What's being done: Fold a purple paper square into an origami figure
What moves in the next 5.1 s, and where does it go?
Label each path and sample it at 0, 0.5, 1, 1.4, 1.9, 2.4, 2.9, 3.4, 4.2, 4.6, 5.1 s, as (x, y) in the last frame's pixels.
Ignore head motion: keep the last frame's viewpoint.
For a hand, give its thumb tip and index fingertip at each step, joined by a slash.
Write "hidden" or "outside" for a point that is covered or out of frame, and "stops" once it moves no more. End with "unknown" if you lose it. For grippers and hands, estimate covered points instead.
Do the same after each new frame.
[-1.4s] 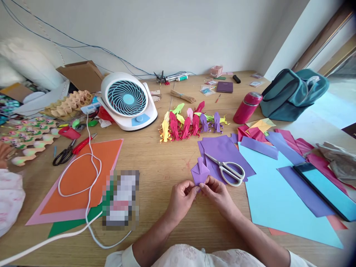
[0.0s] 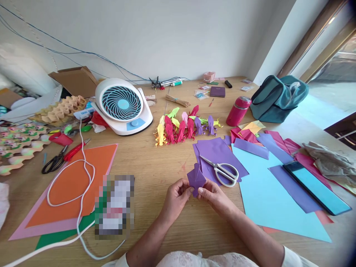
folded purple origami paper: (196, 179) (198, 183) (197, 179) (201, 178) (192, 182) (192, 186) (190, 183) (194, 193) (196, 200) stops
left hand: (196, 187)/(192, 191) (196, 188)/(193, 193) (196, 189)/(194, 191) (196, 186)/(193, 178) (191, 189)/(189, 168) (186, 185)/(193, 178) (186, 182)/(186, 175) (189, 192)/(194, 189) (189, 199)/(195, 181) (189, 198)/(196, 184) (188, 198)/(196, 184)
right hand: (198, 188)/(196, 189) (200, 193)/(200, 194) (201, 194)/(199, 192) (196, 190)/(197, 186) (197, 186)/(194, 196) (202, 180)/(193, 194) (202, 185)/(197, 178) (201, 192)/(195, 190) (202, 199)/(196, 197) stops

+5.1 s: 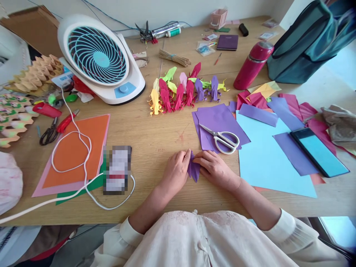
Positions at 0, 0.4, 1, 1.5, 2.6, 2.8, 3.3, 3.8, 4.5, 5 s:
left hand: (184, 165)/(193, 153) (185, 167)/(191, 164) (185, 166)/(182, 171) (196, 188)/(196, 183) (193, 188)/(198, 179) (193, 188)/(198, 180) (193, 187)/(197, 184) (194, 186)/(195, 184) (194, 189)/(196, 186) (197, 189)/(196, 181)
right hand: (199, 165)/(192, 164) (200, 166)/(193, 164) (199, 162)/(195, 162) (202, 169)/(198, 168) (198, 165)/(201, 168) (198, 163)/(201, 165) (198, 162)/(195, 158) (198, 159)/(195, 149) (207, 178)/(198, 171) (206, 178)/(200, 172)

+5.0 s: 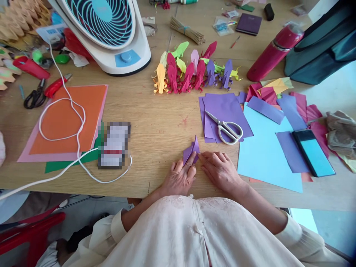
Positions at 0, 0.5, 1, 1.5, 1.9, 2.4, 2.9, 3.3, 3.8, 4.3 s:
folded purple origami paper: (191, 151) (189, 151) (190, 151) (192, 150) (191, 151) (190, 153) (192, 158) stops
left hand: (193, 174)/(193, 167) (197, 181)/(196, 160) (196, 180)/(197, 159) (197, 180)/(197, 159) (195, 184)/(194, 162) (196, 185)/(195, 166) (184, 161)/(191, 155) (183, 157)/(190, 156) (182, 157)/(189, 157) (185, 154)/(184, 158)
right hand: (204, 165)/(199, 158) (199, 158)/(194, 146) (196, 152)/(194, 140) (207, 152)/(199, 144) (205, 163)/(196, 156) (203, 162)/(196, 155) (203, 164)/(194, 159) (194, 169)/(194, 165) (195, 167)/(189, 164) (196, 165)/(191, 162)

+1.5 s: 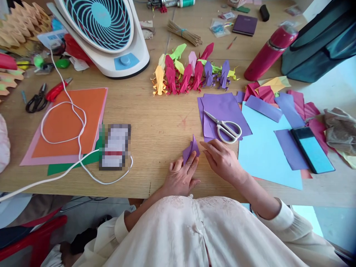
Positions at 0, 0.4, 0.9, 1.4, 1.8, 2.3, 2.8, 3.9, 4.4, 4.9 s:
folded purple origami paper: (191, 150) (190, 151) (190, 153) stops
left hand: (198, 179)/(197, 158) (196, 183)/(194, 162) (196, 184)/(195, 165) (184, 160)/(190, 155) (183, 157)/(190, 156) (182, 157)/(189, 156) (184, 154)/(184, 158) (178, 162)/(188, 154) (178, 165)/(189, 155) (181, 172)/(189, 153)
right hand: (206, 151)/(198, 143) (205, 162)/(196, 155) (203, 161)/(196, 155) (203, 163)/(194, 158) (194, 168)/(194, 164) (195, 167)/(189, 163) (195, 164)/(191, 162) (199, 159)/(189, 153) (201, 160)/(190, 154) (199, 162)/(189, 155)

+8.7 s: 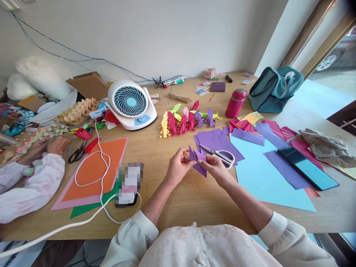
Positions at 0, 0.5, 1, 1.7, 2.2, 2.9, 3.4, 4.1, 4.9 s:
folded purple origami paper: (198, 161) (197, 160) (197, 161) (192, 163) (191, 167) (192, 171) (193, 173) (192, 175) (194, 170)
left hand: (197, 161)/(192, 152) (194, 162)/(190, 166) (193, 164)/(189, 169) (190, 165)/(188, 168) (194, 164)/(189, 168) (194, 163)/(188, 170) (192, 160)/(194, 165) (190, 158)/(194, 165) (197, 164)/(189, 170)
right hand: (198, 161)/(201, 165) (194, 161)/(199, 165) (194, 162)/(199, 167) (194, 162)/(197, 167) (193, 166)/(195, 172) (190, 172)/(196, 177) (189, 174)/(200, 179) (189, 176)/(198, 180) (190, 171)/(201, 177)

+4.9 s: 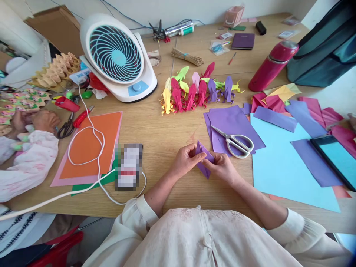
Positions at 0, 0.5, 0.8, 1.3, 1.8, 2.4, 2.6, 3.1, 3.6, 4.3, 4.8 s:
folded purple origami paper: (204, 159) (203, 162) (202, 164) (208, 155) (209, 155) (210, 154) (213, 151) (214, 148) (214, 149) (208, 152) (205, 152)
left hand: (208, 152)/(197, 158) (206, 151)/(195, 158) (202, 147)/(197, 156) (201, 147)/(201, 155) (205, 153)/(196, 159) (208, 154)/(197, 160) (211, 158)/(201, 167) (215, 163)/(208, 168) (214, 163)/(205, 166) (210, 158)/(202, 160) (205, 157)/(199, 160)
right hand: (199, 160)/(210, 167) (199, 162)/(209, 168) (198, 165)/(207, 169) (203, 155)/(211, 162) (206, 154)/(208, 157) (208, 151)/(210, 155) (212, 147)/(211, 153) (213, 145)/(214, 151) (215, 145)/(214, 150) (207, 152)/(207, 154) (206, 152)/(207, 155)

